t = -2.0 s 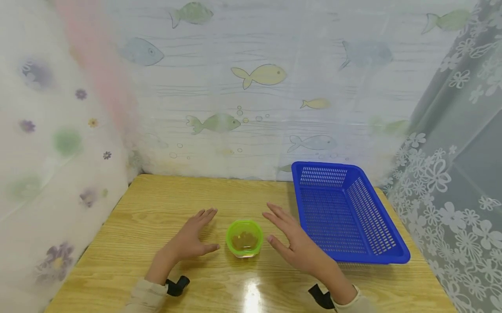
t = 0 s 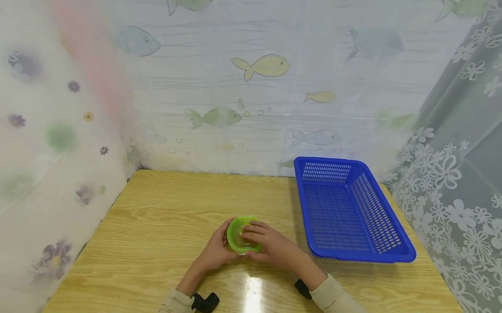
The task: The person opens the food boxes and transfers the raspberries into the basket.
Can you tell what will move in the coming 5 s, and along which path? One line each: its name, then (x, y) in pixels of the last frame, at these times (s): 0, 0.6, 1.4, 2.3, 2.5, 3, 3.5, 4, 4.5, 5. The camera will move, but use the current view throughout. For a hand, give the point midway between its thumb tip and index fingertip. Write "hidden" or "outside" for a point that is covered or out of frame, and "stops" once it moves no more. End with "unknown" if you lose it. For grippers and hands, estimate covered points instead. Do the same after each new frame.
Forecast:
round green plastic lid: (244, 234) (244, 233) (243, 232) (243, 227) (243, 228) (244, 226) (242, 224) (244, 217) (247, 206) (252, 196)
right hand: (241, 245) (241, 242) (241, 241) (241, 235) (241, 236) (241, 235) (240, 231) (241, 220) (244, 206) (249, 192)

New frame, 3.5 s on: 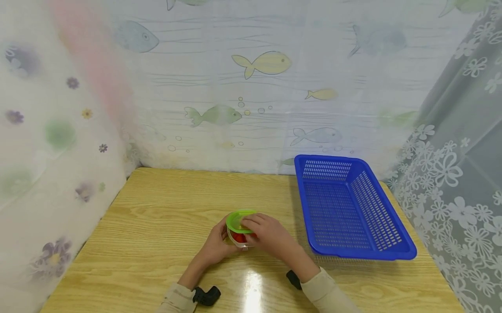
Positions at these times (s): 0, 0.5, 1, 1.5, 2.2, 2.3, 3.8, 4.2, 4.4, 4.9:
round green plastic lid: (242, 222) (244, 215) (247, 204) (252, 194) stops
right hand: (240, 229) (241, 217) (244, 204) (250, 190) (251, 185) (252, 183) (255, 189) stops

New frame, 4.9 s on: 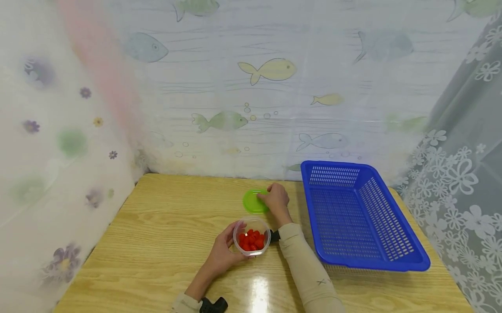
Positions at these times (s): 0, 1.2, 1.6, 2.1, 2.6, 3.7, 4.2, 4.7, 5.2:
right hand: (261, 193) (251, 194) (247, 195) (247, 205) (249, 219) (251, 228) (248, 233) (247, 240) (246, 241)

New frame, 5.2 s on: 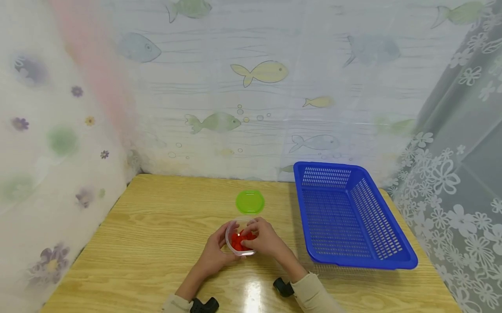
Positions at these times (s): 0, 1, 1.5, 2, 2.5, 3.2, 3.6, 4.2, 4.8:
red raspberry: hidden (246, 232) (246, 229) (247, 227) (250, 223) (269, 213) (289, 203) (311, 193) (327, 185)
right hand: (239, 241) (241, 233) (242, 230) (243, 228) (245, 223) (265, 214) (285, 204) (307, 196) (323, 187)

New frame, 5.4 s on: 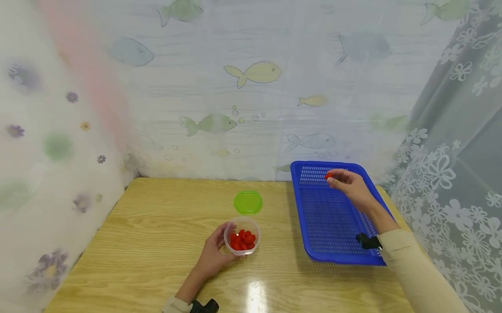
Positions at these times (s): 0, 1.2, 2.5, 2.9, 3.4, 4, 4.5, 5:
red raspberry: (329, 177) (327, 190) hidden (336, 190) stops
right hand: (325, 177) (327, 178) (316, 173) (280, 196) (252, 207) (249, 225) (245, 235) (243, 239)

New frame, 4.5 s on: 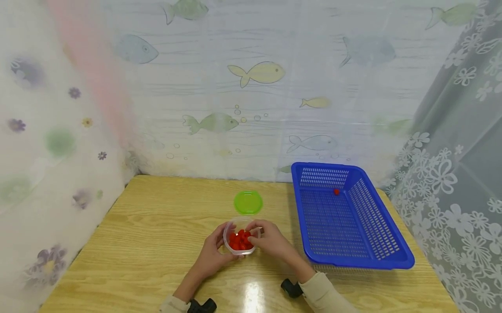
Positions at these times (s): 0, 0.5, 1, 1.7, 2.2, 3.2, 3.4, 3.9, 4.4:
red raspberry: hidden hidden hidden (243, 233) (243, 232) (251, 221) (252, 219) (254, 215) (259, 210)
right hand: (245, 235) (243, 239) (243, 240) (240, 232) (240, 232) (249, 221) (250, 220) (252, 217) (257, 212)

